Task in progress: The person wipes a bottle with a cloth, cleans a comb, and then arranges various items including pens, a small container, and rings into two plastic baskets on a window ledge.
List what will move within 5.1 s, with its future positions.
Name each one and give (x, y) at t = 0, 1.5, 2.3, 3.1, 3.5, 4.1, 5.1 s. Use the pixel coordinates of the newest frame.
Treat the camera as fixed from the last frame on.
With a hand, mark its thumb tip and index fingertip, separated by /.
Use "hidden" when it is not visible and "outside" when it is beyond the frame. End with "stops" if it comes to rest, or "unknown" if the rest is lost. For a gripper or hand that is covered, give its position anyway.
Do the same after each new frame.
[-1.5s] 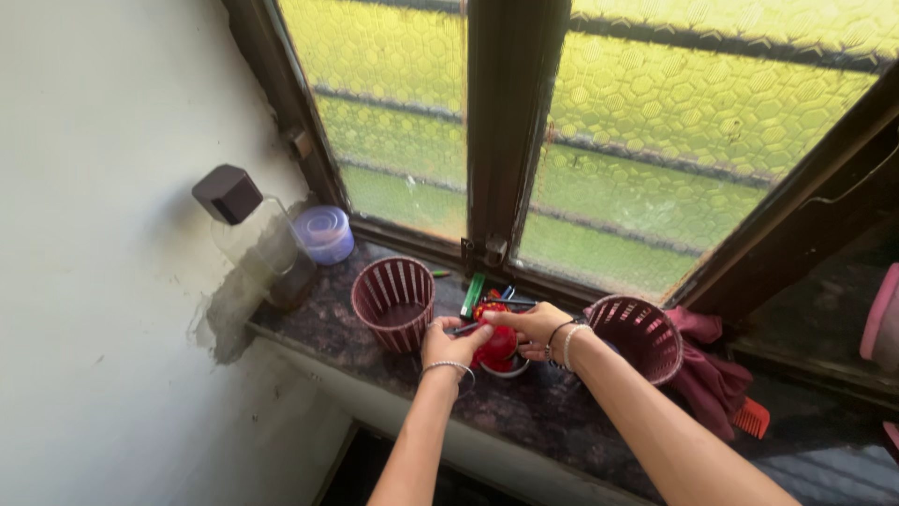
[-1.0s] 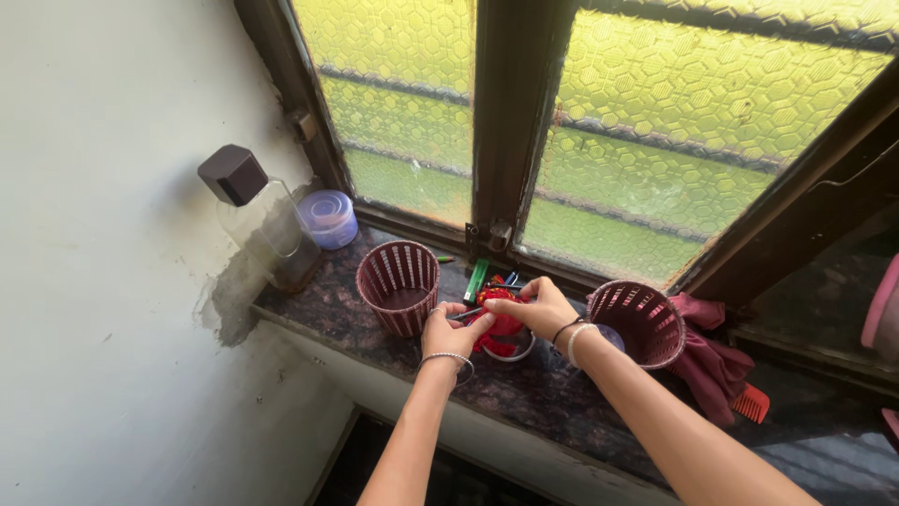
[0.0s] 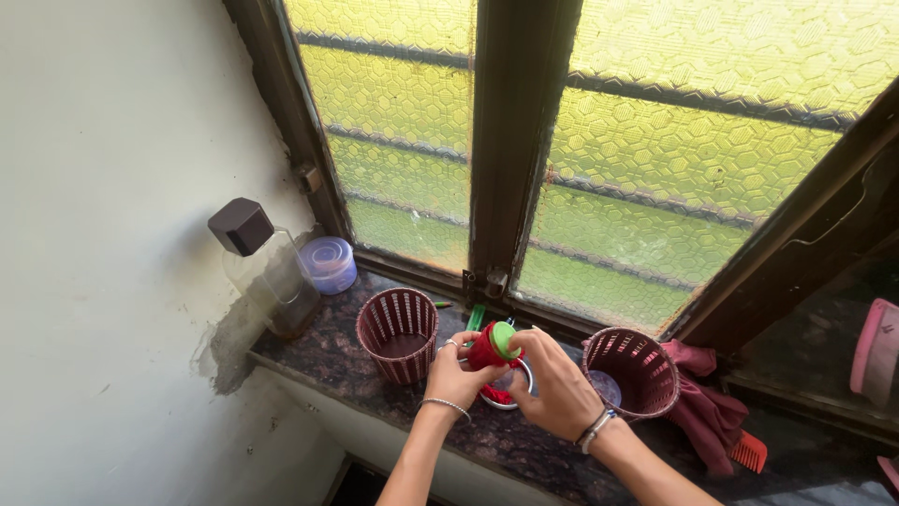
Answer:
small red jar: (485, 351) (485, 360) hidden (557, 422) stops
green jar lid: (504, 339) (503, 345) (533, 372) (565, 408) stops
red and orange thread bundle: (494, 329) (494, 329) (494, 329) (494, 329) (500, 341) (515, 316) (516, 318)
left hand: (505, 369)/(483, 338) (501, 374)/(483, 332) (478, 371)/(479, 348) (494, 346)/(483, 341) (486, 344)/(481, 340) (488, 316)/(486, 292) (512, 361)/(497, 332)
right hand: (516, 376)/(512, 343) (498, 371)/(494, 326) (541, 403)/(543, 361) (535, 338)/(516, 321) (532, 355)/(525, 353) (520, 328)/(521, 317) (522, 331)/(523, 317)

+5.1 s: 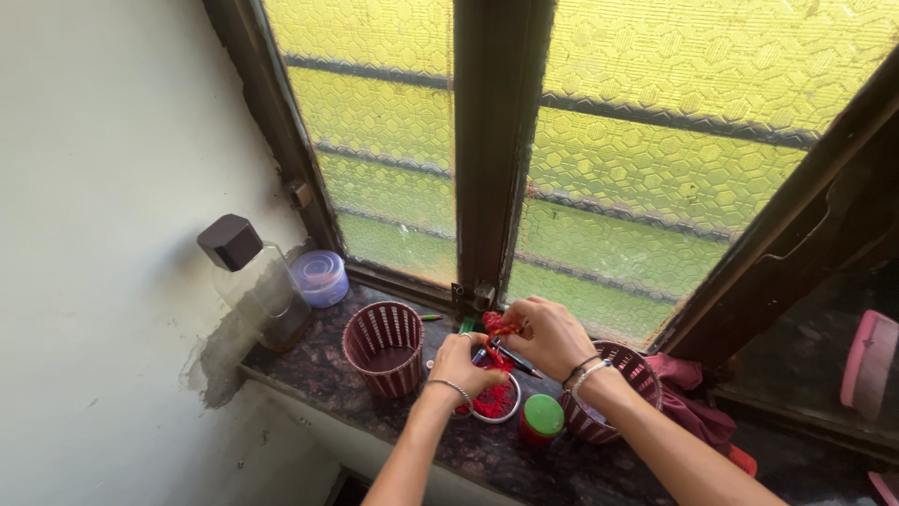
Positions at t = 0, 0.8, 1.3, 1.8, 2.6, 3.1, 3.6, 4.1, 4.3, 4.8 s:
red and orange thread bundle: (499, 326) (476, 306) (384, 270) (403, 305) (398, 370) stops
green rectangular tube: (466, 326) (466, 326) (466, 326) (466, 326) (476, 331) (489, 330) (458, 323) (424, 340) (410, 346) (373, 364)
black pen with silver tip: (517, 361) (517, 361) (517, 361) (517, 361) (501, 345) (470, 308) (450, 311) hidden hidden hidden
short black cosmetic pencil: (479, 354) (440, 372) stops
left hand: (499, 368)/(485, 339) (462, 303)/(458, 297) (375, 280)/(371, 265) (402, 307)/(401, 299) (470, 348)/(460, 337) (474, 327)/(471, 332) (452, 291)/(439, 302) (379, 309)/(368, 317) (412, 317)/(405, 290) (455, 355)/(454, 338)
right hand: (505, 338)/(506, 324) (499, 327)/(506, 312) (387, 271)/(395, 261) (472, 320)/(470, 311) (522, 356)/(521, 351) (497, 327)/(494, 318) (472, 323)/(473, 308) (439, 310)/(433, 303) (509, 340)/(489, 331) (496, 345)/(490, 342)

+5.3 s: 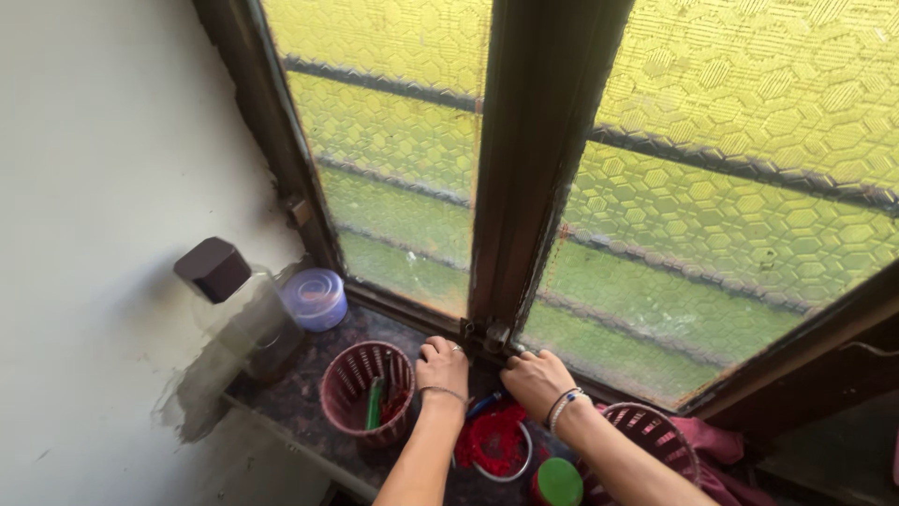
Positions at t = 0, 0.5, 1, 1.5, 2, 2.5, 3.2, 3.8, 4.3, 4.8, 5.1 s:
blue pen: (487, 402) (498, 401) (496, 367) (443, 387) (398, 395) (347, 404) stops
short black cosmetic pencil: (451, 441) (451, 441) (451, 441) (451, 441) (451, 441) hidden hidden hidden (398, 396) hidden hidden
thin metal stick: (458, 458) (458, 458) (458, 458) (458, 458) (458, 458) hidden hidden (478, 377) hidden hidden hidden
left hand: (449, 354)/(439, 342) (460, 355)/(461, 351) (410, 326)/(405, 324) (366, 369)/(368, 363) (394, 331)/(383, 312) (457, 405)/(455, 378) (477, 329)/(475, 329) (458, 336)/(442, 338) (404, 334)/(389, 322) (475, 377)/(480, 363) (451, 394)/(463, 382)
right hand: (521, 389)/(515, 385) (530, 397)/(527, 388) (519, 354)/(525, 345) (484, 336)/(490, 323) (409, 328)/(413, 328) (519, 393)/(517, 391) (474, 394)/(484, 390) (482, 355)/(484, 343) (434, 328)/(437, 308) (572, 395)/(567, 394) (549, 390)/(548, 394)

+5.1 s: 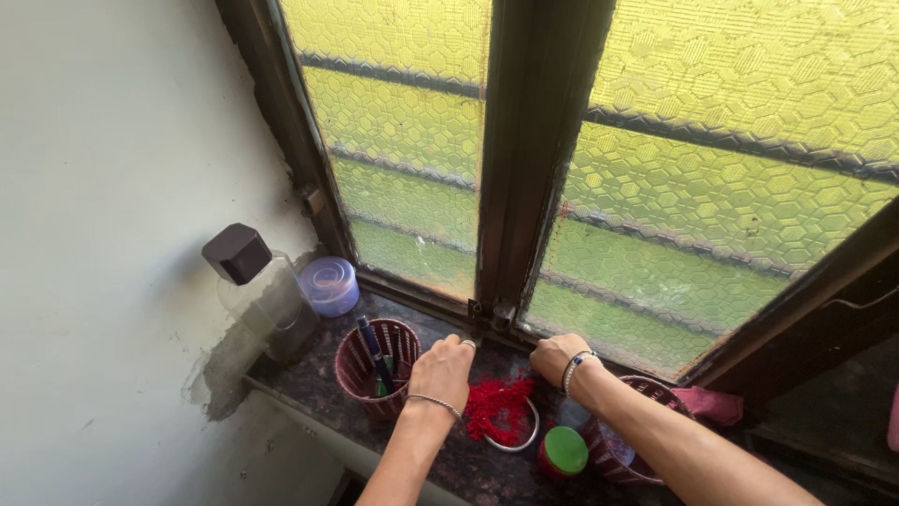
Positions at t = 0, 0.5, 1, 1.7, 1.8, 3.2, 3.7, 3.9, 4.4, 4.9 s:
small red jar: (556, 464) (556, 464) (556, 464) (556, 464) (556, 464) (556, 464) (556, 464) (556, 464) (552, 451) (521, 394)
green jar lid: (566, 448) (566, 448) (566, 448) (566, 448) (566, 448) (566, 448) (566, 448) (566, 448) (559, 438) (541, 375)
small round lavender container: (617, 444) (617, 444) hidden hidden hidden hidden (453, 323) (372, 347) (373, 356) (375, 368)
left hand: (453, 368)/(464, 357) (438, 370)/(437, 369) (459, 374)/(460, 370) (450, 339)/(455, 307) (472, 343)/(478, 309) (652, 472)/(609, 336) (454, 321)/(445, 301) (375, 339)/(367, 332) (392, 333)/(385, 314) (547, 416)/(520, 368)
right hand: (546, 365)/(546, 370) (529, 369)/(533, 363) (404, 325)/(406, 321) (571, 477)/(549, 410) (577, 486)/(543, 406) (624, 405)/(618, 389) (495, 329)/(505, 315) (549, 423)/(530, 386) (581, 467)/(557, 413) (540, 413)/(530, 357)

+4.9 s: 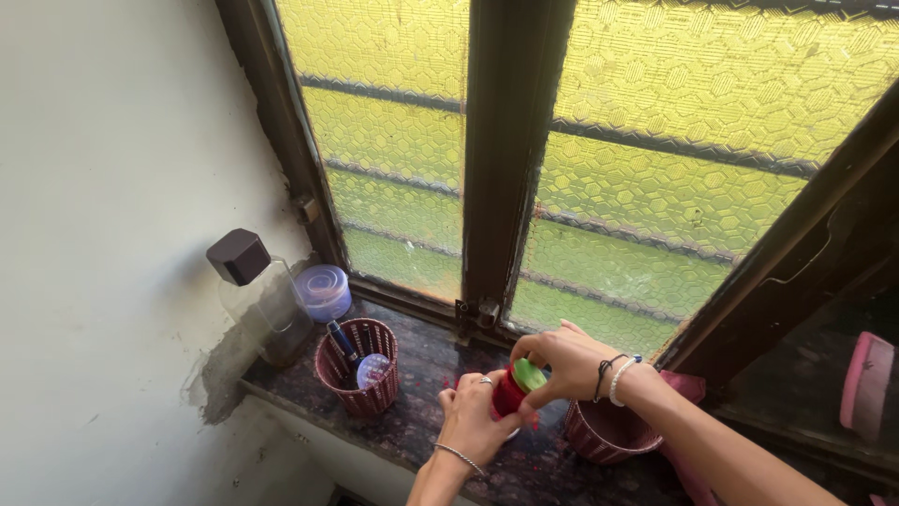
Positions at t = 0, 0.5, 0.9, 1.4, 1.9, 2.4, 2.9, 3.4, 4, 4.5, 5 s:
small red jar: (510, 392) (502, 388) (499, 384) (491, 392) (481, 381) (486, 379) (467, 394) (443, 406) stops
green jar lid: (528, 374) (515, 372) (510, 371) (509, 380) (503, 365) (504, 365) (478, 377) (447, 386) stops
silver metal bangle: (502, 420) (502, 420) (502, 420) (502, 420) (502, 420) (502, 420) (502, 420) (501, 423) (504, 419) (508, 395) (529, 378)
left hand: (535, 419)/(509, 376) (518, 413)/(490, 353) (509, 412)/(479, 349) (506, 413)/(482, 357) (470, 354)/(489, 367) (475, 379)/(481, 366) (490, 410)/(468, 348) (462, 408)/(441, 366) (465, 412)/(439, 372) (458, 413)/(433, 376) (455, 413)/(433, 371)
right hand: (529, 415)/(518, 363) (513, 406)/(509, 356) (504, 408)/(501, 352) (504, 413)/(493, 363) (495, 399)/(484, 347) (498, 396)/(491, 351) (474, 413)/(473, 339) (527, 415)/(539, 412) (522, 406)/(537, 403) (518, 383)/(514, 376) (547, 366)/(548, 371)

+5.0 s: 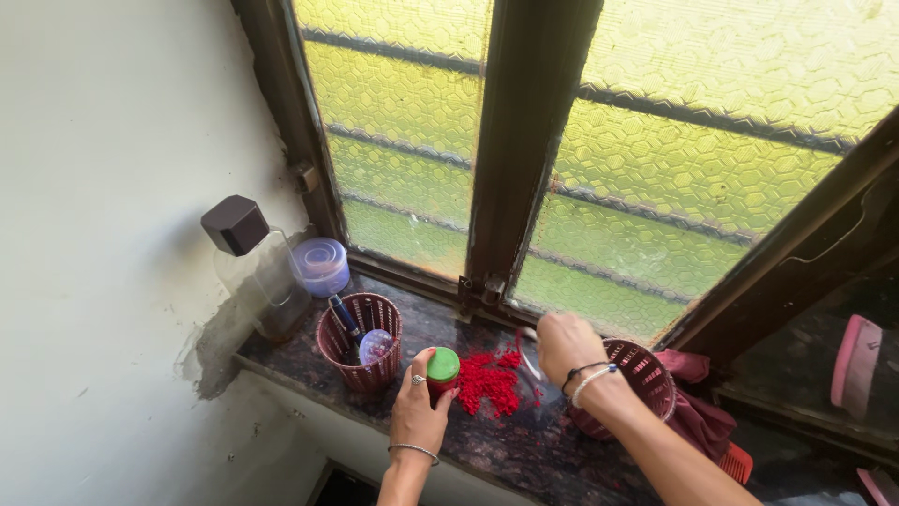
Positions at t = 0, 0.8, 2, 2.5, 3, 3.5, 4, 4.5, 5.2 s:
small red jar: (441, 384) (440, 383) (437, 372) (438, 368) (436, 368) (438, 379) (418, 369) (437, 380) (441, 387)
green jar lid: (441, 364) (440, 363) (442, 351) (439, 351) (441, 353) (448, 360) (519, 349) (533, 358) (506, 376)
maroon plastic basket: (360, 340) (360, 340) (363, 331) (364, 304) (362, 272) (358, 287) stops
green rectangular tube: hidden hidden (352, 343) (354, 316) (356, 280) (357, 291) stops
blue pen: (344, 318) (344, 318) (347, 306) (349, 279) (348, 244) (351, 256) stops
silver metal bangle: (530, 354) (533, 370) (360, 326) (353, 305) (358, 270) (356, 280) stops
small round lavender container: (375, 347) (375, 347) (377, 339) (375, 314) (373, 277) (373, 288) stops
left hand: (454, 389)/(431, 348) (452, 389)/(429, 348) (399, 344)/(307, 310) (393, 327)/(318, 269) (392, 299)/(324, 249) (458, 401)/(424, 348) (439, 374)/(404, 345) (451, 384)/(405, 341) (483, 439)/(479, 400)
right hand: (547, 343)/(548, 347) (545, 343)/(546, 349) (402, 296)/(396, 282) (432, 393)/(429, 324) (443, 382)/(430, 329) (433, 388)/(438, 339) (496, 355)/(516, 335) (510, 361)/(523, 345) (488, 383)/(510, 366)

